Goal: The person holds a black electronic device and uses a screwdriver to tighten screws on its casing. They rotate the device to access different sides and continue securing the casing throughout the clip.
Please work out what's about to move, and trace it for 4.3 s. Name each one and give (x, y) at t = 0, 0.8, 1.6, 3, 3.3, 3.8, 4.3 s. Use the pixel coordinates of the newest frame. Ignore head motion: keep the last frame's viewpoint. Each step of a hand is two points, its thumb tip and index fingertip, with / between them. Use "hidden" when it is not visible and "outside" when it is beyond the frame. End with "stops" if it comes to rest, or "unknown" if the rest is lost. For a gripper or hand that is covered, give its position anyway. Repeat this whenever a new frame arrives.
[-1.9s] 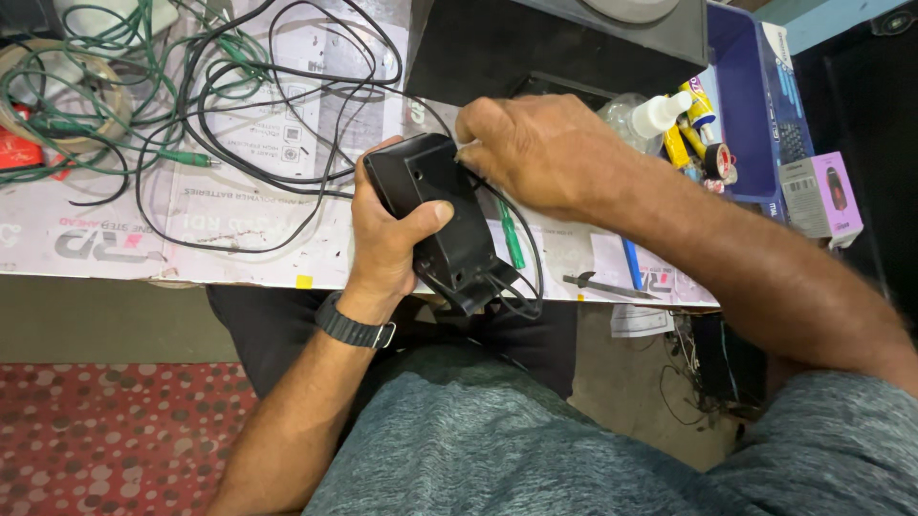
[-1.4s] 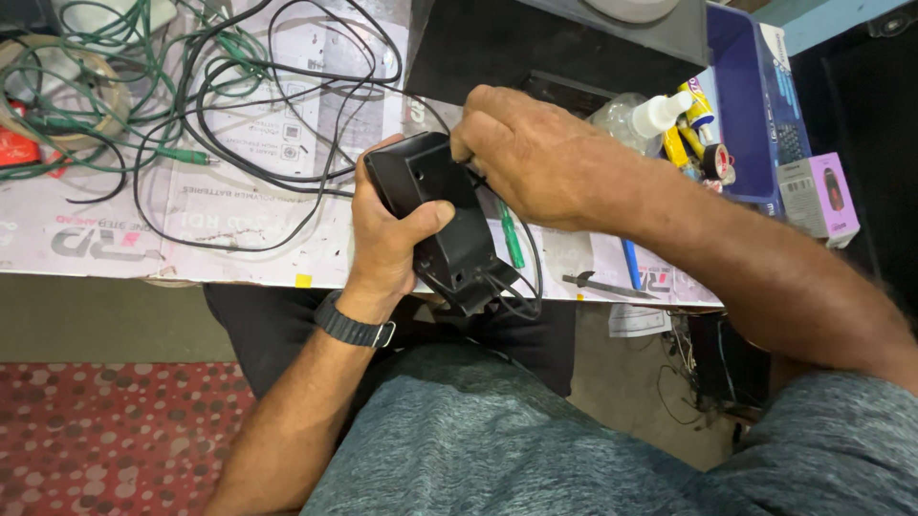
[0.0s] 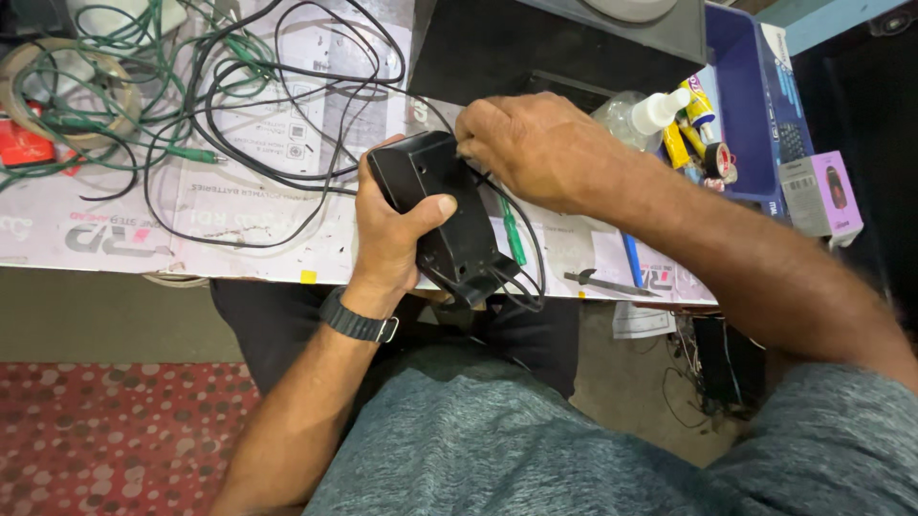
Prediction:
small black screwdriver: (466, 155) (466, 161) (435, 167) hidden hidden (428, 165) (427, 168)
right hand: (465, 157)/(473, 138) (479, 170)/(481, 151) (476, 185)/(447, 167) (447, 181)/(439, 164) (447, 177)/(438, 161) (434, 176)/(437, 151) (433, 175)/(431, 152)

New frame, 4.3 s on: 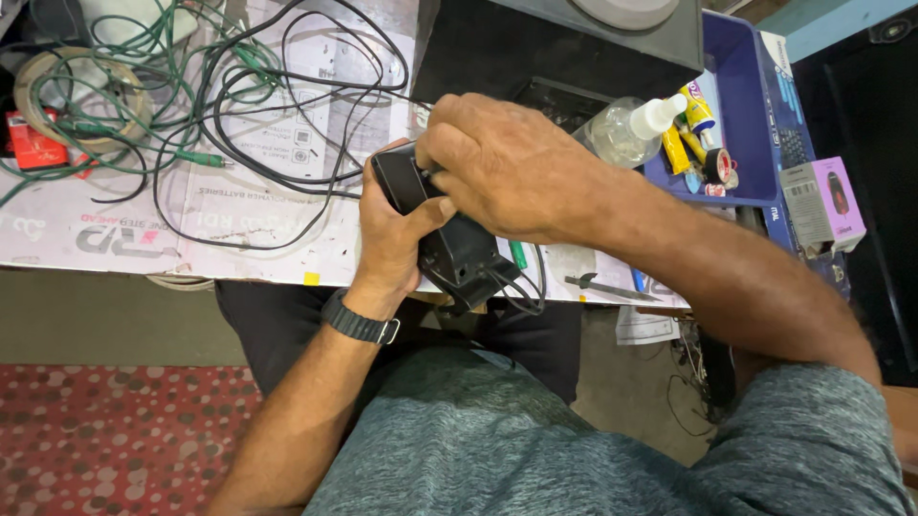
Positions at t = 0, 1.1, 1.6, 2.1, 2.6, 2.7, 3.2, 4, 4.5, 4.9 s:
right hand: (437, 177)/(435, 154) (441, 171)/(430, 147) (430, 168)/(444, 149) (438, 173)/(437, 154) (435, 174)/(438, 154) (434, 174)/(454, 154) (437, 179)/(440, 164) (440, 179)/(444, 161) (437, 177)/(436, 162) (459, 188)/(451, 165)

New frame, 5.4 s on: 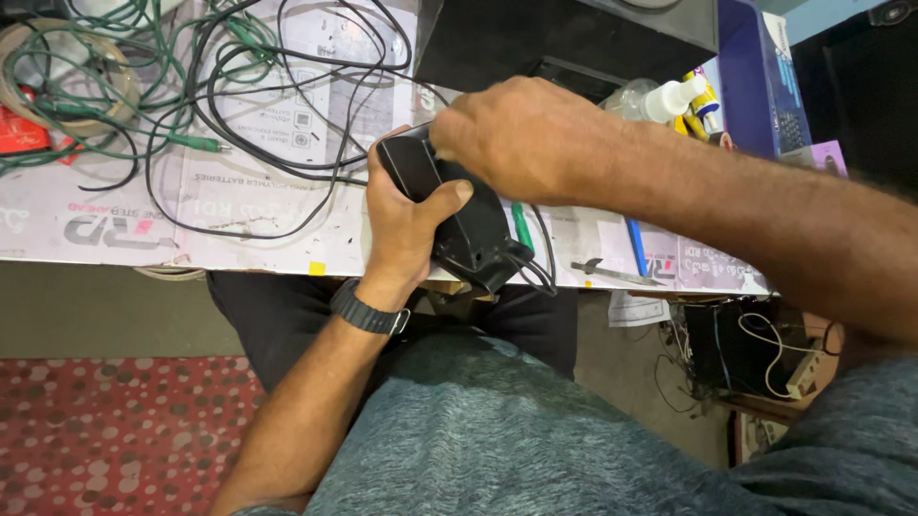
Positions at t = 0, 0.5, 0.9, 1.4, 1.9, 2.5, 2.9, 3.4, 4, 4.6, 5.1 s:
small black speaker: (453, 212) (455, 213) (472, 208) (469, 213) (470, 208) (474, 208) (469, 213) (445, 204) (409, 165) (475, 145) (320, 62)
small black screwdriver: hidden hidden (464, 156) (463, 153) (462, 151) (461, 136) (464, 149) (469, 170) (668, 205) (702, 193) (702, 193)
left hand: (464, 186)/(418, 128) (472, 188)/(420, 130) (489, 192)/(436, 132) (485, 189)/(433, 127) (488, 186)/(434, 127) (490, 186)/(439, 128) (484, 187)/(430, 129) (456, 183)/(413, 134) (349, 123)/(362, 84) (479, 183)/(404, 24) outside
right hand: (461, 163)/(461, 143) (478, 162)/(491, 151) (468, 160)/(485, 143) (504, 168)/(501, 155) (472, 168)/(468, 137) (456, 153)/(462, 118) (485, 182)/(486, 157) (527, 178)/(556, 154) (651, 215)/(662, 211) (502, 223)/(518, 154) (520, 183)/(517, 160)

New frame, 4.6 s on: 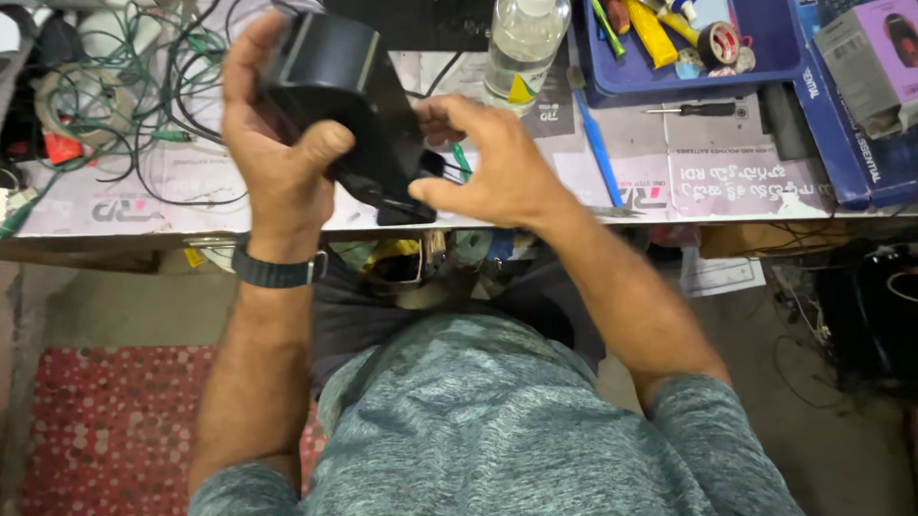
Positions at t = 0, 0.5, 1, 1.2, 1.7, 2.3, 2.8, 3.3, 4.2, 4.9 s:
small black speaker: (351, 112) (192, 73) (156, 102) (143, 112) (198, 207) (608, 32) (622, 59) (324, 165) (291, 155) (382, 139)
green tester screwdriver: (460, 158) (460, 158) (462, 156) (450, 170) (508, 144) stops
black cable: (198, 86) (198, 86) (198, 86) (198, 86) (198, 86) (198, 86) (319, 115) (229, 120) stops
left hand: (338, 141)/(268, 27) (114, 23)/outside unknown
right hand: (424, 184)/(424, 115) (473, 150)/(465, 127) (486, 145)/(479, 146) (446, 130)/(444, 125) (346, 276)/(304, 128) (599, 115)/outside (679, 97)/outside (342, 217)/(338, 93) (680, 175)/(680, 165) (659, 163)/(665, 165)

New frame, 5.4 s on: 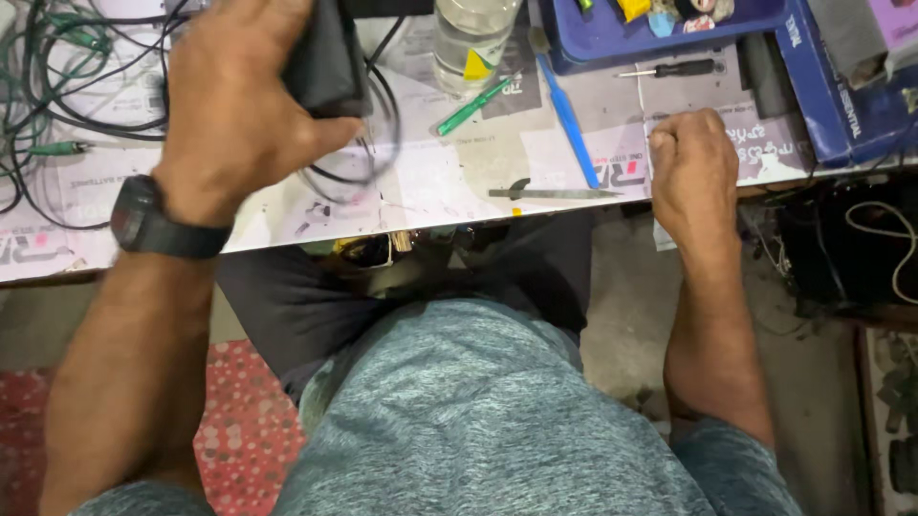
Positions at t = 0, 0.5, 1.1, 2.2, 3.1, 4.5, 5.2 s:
small black speaker: (308, 50) (200, 108) (224, 194) (274, 201) (273, 184) (196, 134) (174, 119)
left hand: (352, 119)/outside (195, 143)/(145, 28) (98, 205)/(185, 109) (179, 174)/(245, 108) (152, 167)/(248, 104) (49, 126)/(181, 93) outside/(147, 52)
right hand: (657, 131)/(662, 132) (653, 153)/(645, 166) (328, 271)/(322, 246) (343, 295)/(378, 267) (411, 206)/(427, 204) (245, 182)/(221, 77) (237, 120)/(232, 82)

